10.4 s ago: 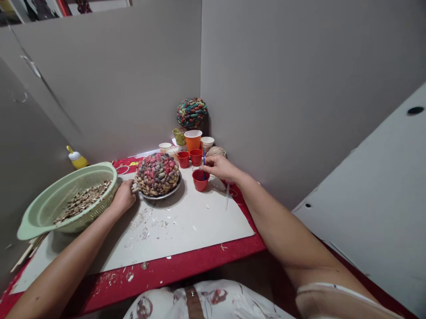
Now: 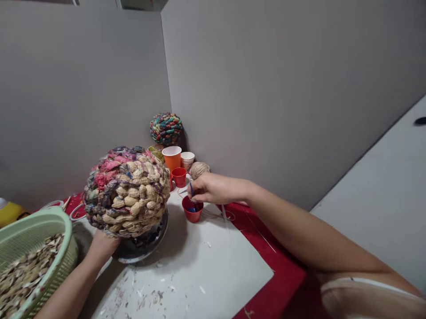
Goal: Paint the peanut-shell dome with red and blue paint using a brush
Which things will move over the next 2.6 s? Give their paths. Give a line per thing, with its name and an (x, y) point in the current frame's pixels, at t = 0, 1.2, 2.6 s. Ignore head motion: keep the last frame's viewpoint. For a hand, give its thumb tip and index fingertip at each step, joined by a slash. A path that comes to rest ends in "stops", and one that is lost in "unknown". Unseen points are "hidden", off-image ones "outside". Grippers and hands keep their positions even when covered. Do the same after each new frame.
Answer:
partly painted peanut-shell dome: (127, 192) (133, 195) (134, 197)
blue paintbrush: (192, 194) (187, 129) (194, 154)
right hand: (194, 200)/(192, 204) (192, 118)/(199, 119) (173, 163)/(168, 155)

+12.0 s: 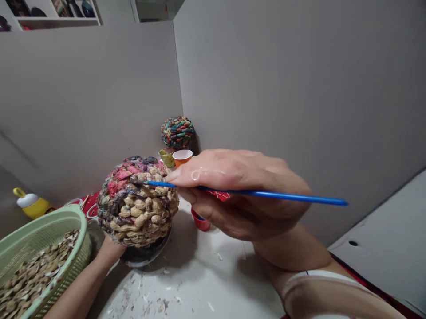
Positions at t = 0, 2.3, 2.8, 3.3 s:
blue paintbrush: (241, 192) (216, 185) (218, 155) (173, 136)
right hand: (179, 202)/(175, 213) (212, 187)/(215, 181) (215, 151)/(221, 150) (162, 129)/(178, 134)

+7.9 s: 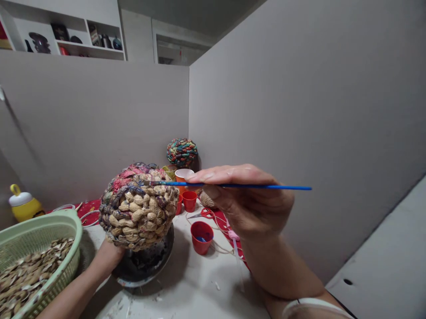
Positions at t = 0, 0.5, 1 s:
right hand: (199, 192)/(205, 180) (204, 189)/(207, 180) (209, 185)/(211, 175)

